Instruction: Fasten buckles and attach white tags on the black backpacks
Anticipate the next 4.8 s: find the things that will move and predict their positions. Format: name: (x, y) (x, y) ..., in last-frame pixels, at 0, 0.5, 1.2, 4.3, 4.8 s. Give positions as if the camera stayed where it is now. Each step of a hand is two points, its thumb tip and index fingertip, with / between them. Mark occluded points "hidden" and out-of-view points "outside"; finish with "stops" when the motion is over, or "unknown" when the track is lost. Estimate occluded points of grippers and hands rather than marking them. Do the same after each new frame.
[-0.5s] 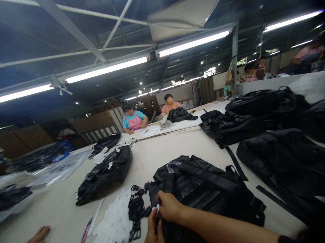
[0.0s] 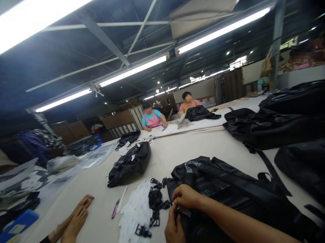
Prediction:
left hand: (176, 216)/(174, 205) (178, 216)/(178, 208) (179, 208)/(177, 202) unknown

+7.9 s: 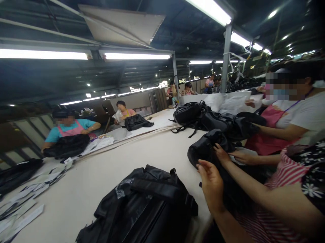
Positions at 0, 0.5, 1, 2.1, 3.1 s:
black backpack: (142, 209) (145, 230) outside outside (158, 227)
right hand: (202, 168)/(203, 164) (188, 196)/(182, 194) (187, 207)/(186, 198) (149, 191)/(147, 188) (147, 173)/(144, 172)

